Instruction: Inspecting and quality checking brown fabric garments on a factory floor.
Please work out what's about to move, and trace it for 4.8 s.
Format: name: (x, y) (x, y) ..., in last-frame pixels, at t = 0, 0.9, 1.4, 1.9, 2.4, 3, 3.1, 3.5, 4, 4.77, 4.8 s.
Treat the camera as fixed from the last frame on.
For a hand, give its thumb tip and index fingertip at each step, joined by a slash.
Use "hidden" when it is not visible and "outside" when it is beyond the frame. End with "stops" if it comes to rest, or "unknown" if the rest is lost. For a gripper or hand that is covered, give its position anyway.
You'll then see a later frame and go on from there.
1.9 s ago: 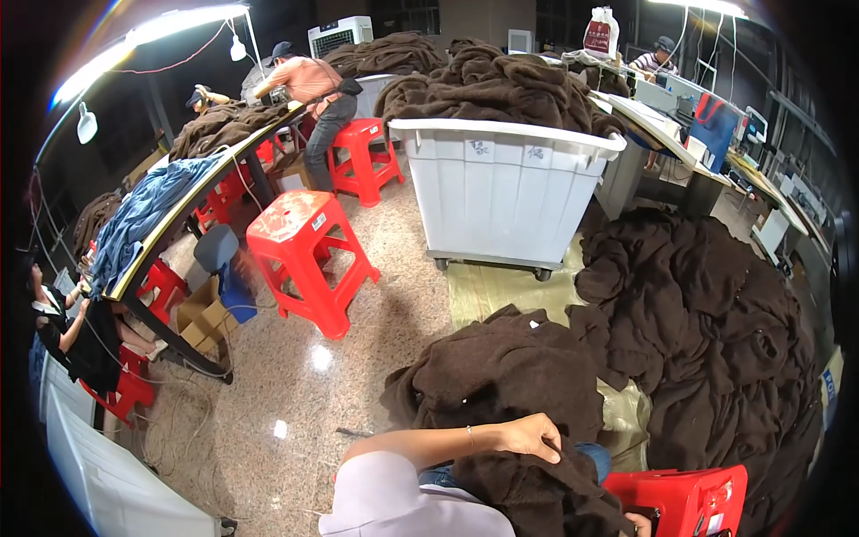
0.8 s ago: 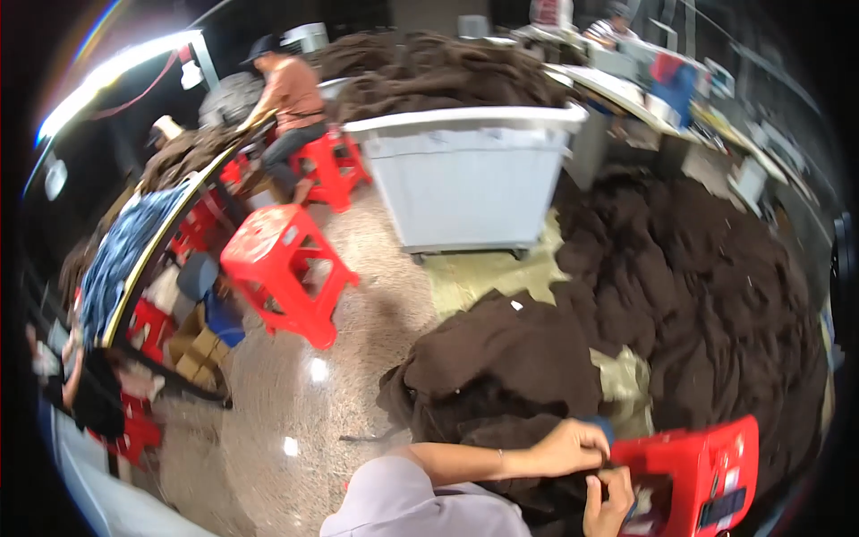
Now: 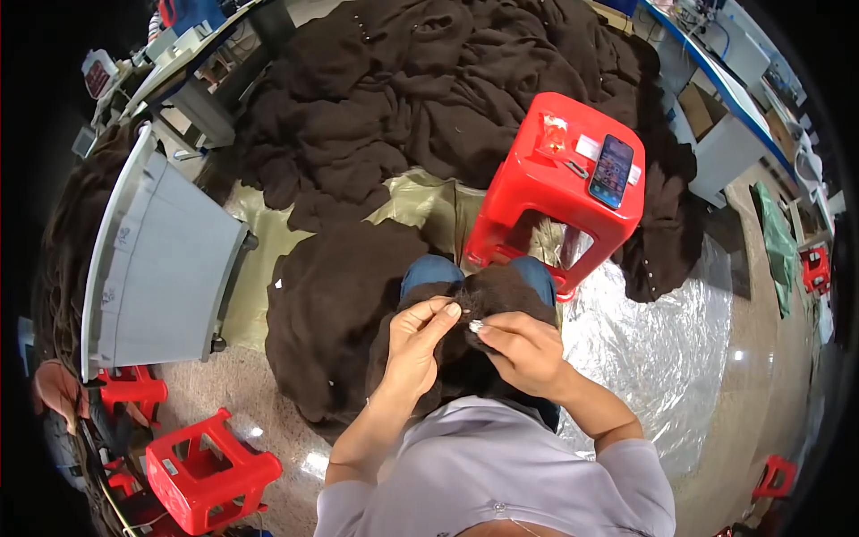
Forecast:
brown knit garment: (476, 329) (472, 315) (456, 338) (473, 329) (480, 344) (474, 346) (472, 346) (477, 350) (494, 335) (487, 336) (486, 337)
left hand: (453, 309)/(461, 305) (440, 326)/(439, 323) (406, 313)/(407, 303) (384, 334)/(393, 326) (469, 325)/(471, 318) (463, 318)/(461, 307) (460, 317)/(460, 303) (431, 297)/(433, 282) (411, 293)/(420, 288) (466, 313)/(465, 302) (465, 315)/(464, 304)
right hand: (493, 339)/(491, 328) (459, 342)/(469, 335) (501, 309)/(496, 289) (623, 282)/(617, 272) (495, 327)/(495, 314) (472, 307)/(476, 308) (471, 302)/(473, 302) (470, 327)/(472, 306) (568, 298)/(568, 282) (491, 325)/(483, 311) (491, 326)/(482, 311)

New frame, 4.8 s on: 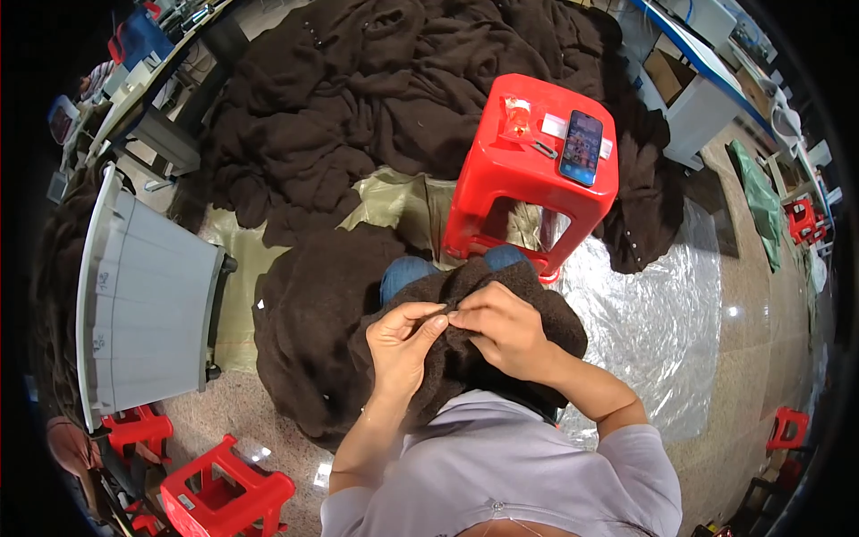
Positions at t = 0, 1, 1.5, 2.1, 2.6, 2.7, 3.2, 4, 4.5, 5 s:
brown knit garment: (470, 336) (468, 323) (476, 323) (757, 261) (640, 167) (640, 167) hidden hidden hidden hidden
brown knit garment: hidden hidden hidden hidden (331, 328) (331, 328) (326, 337) (330, 325) (332, 328) (280, 330)
left hand: (443, 319)/(440, 307) (433, 323)/(435, 316) (476, 400)/(491, 389) (393, 307)/(398, 297) (349, 352)/(347, 345) (349, 372)/(342, 368) (322, 410)/(314, 412) (417, 355)/(389, 332) (369, 351)/(374, 351) (218, 378)/(210, 326)
right hand: (471, 326)/(459, 314) (452, 333)/(452, 316) (500, 384)/(470, 360) (792, 194)/(786, 179) (686, 168)/(684, 158) (638, 230)/(634, 222) (559, 333)/(562, 326) (414, 315)/(406, 298) (385, 303)/(380, 280) (336, 381)/(332, 329)

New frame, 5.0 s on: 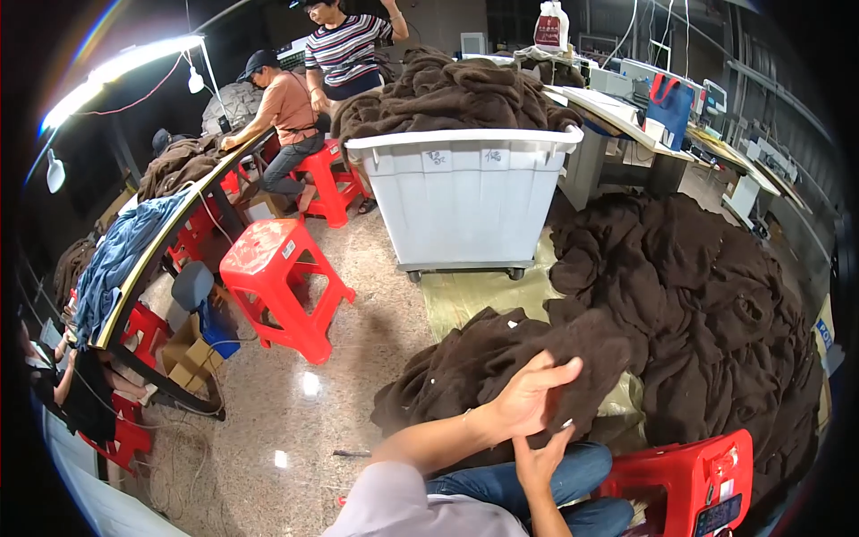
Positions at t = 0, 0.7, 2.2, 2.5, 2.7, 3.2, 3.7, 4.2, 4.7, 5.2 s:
brown knit garment: (550, 373) (728, 441) (593, 512) (605, 515) (592, 508) (585, 478) (591, 450) (589, 448) (598, 463) (558, 442)
left hand: (579, 365)/(599, 343) (821, 364)/(831, 336) (527, 422)/(544, 417) (564, 448)/(572, 448) (562, 459)/(563, 460) (559, 477)/(564, 476) (540, 470)/(546, 465) (562, 463)/(563, 464) (558, 486)/(567, 481) (565, 474)/(565, 477)
right hand: (519, 431)/(561, 416) (739, 529)/(764, 509) unknown

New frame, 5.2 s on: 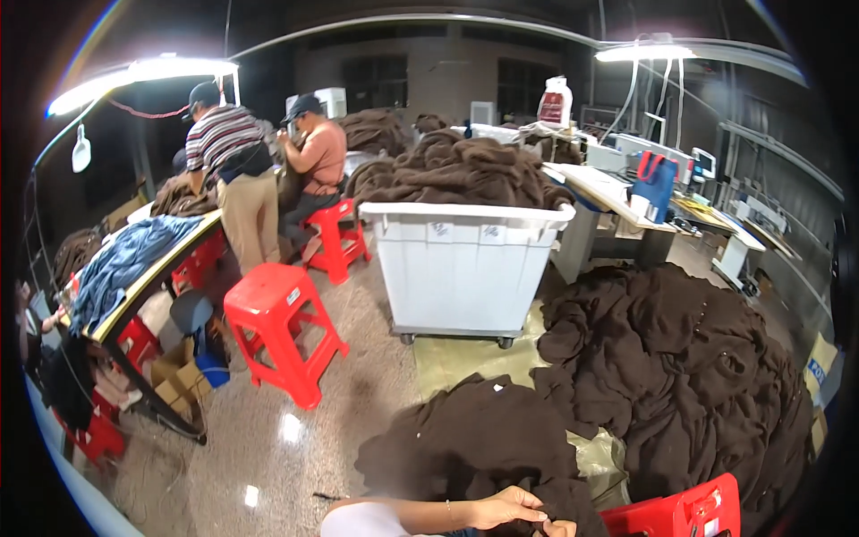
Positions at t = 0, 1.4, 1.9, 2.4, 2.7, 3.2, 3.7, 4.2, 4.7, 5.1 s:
brown knit garment: (537, 490) (559, 506) (553, 514) (530, 500) (531, 510) (544, 514) (566, 521) outside stops
left hand: (543, 517)/(542, 520) (536, 513)/(542, 506) (568, 529)/(562, 526) (554, 529)/(553, 526) (554, 519)/(562, 516) (556, 509)/(556, 509) (564, 503)/(564, 507) (576, 519)/(578, 522) (557, 525)/(566, 522) (564, 524)/(571, 521)
right hand: (544, 530)/(547, 525) (571, 524)/(579, 519) (569, 536)/(573, 527) (562, 524)/(564, 531) (558, 523)/(558, 528) outside outside outside outside/(576, 532) (562, 536)/outside

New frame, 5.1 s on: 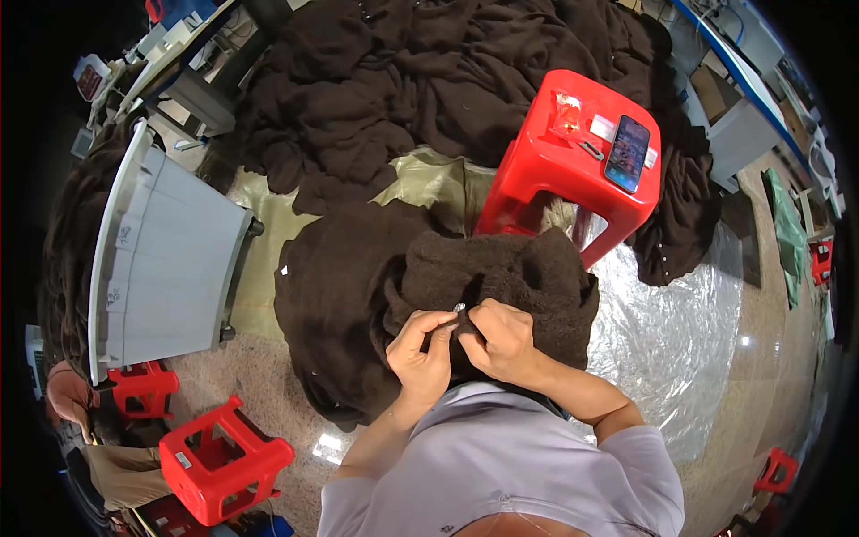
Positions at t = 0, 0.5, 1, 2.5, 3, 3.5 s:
brown knit garment: (494, 295) (484, 305) (489, 299) (484, 297) (425, 341) (399, 347)
left hand: (450, 320)/(448, 314) (419, 311)/(424, 306) (445, 313)/(445, 305) (448, 309)/(449, 298) (438, 325)/(437, 318) (440, 318)/(434, 310)
right hand: (466, 328)/(475, 321) (480, 301)/(474, 277) (450, 298)/(455, 302) (477, 320)/(467, 310) (446, 331)/(443, 329) (444, 324)/(445, 320)

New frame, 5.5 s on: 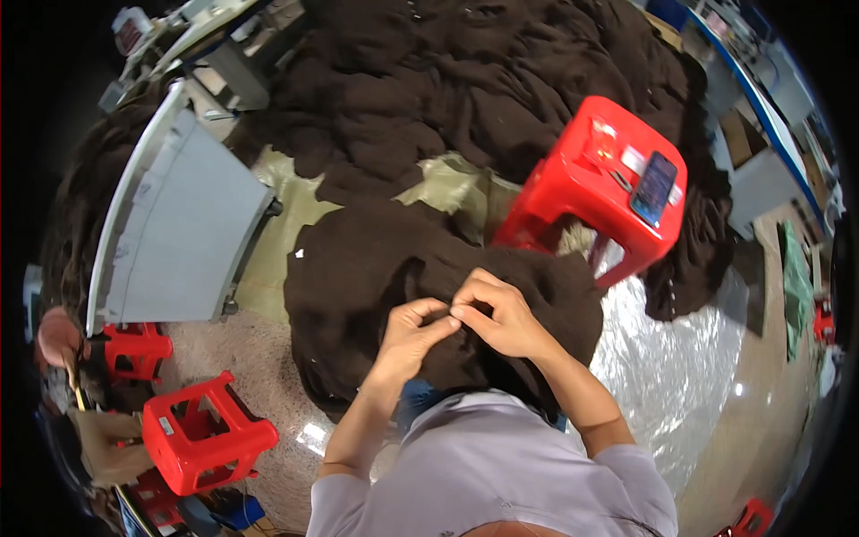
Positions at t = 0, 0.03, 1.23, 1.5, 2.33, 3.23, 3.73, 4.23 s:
brown knit garment: (494, 315) (492, 316) (500, 318) (518, 312) (515, 303) (515, 300) (513, 300) (528, 310)
left hand: (455, 318)/(455, 312) (455, 317)/(455, 313) (418, 272)/(429, 271) (477, 286)/(483, 282) (468, 314)/(470, 309) (462, 320)/(462, 315) (471, 319)/(468, 305) (460, 388)/(481, 380)
right hand: (459, 308)/(463, 308) (460, 308)/(463, 307) (603, 292)/(597, 273) (545, 322)/(546, 306) (494, 332)/(493, 321) (476, 331)/(490, 332) (481, 326)/(486, 310) (474, 367)/(454, 305)

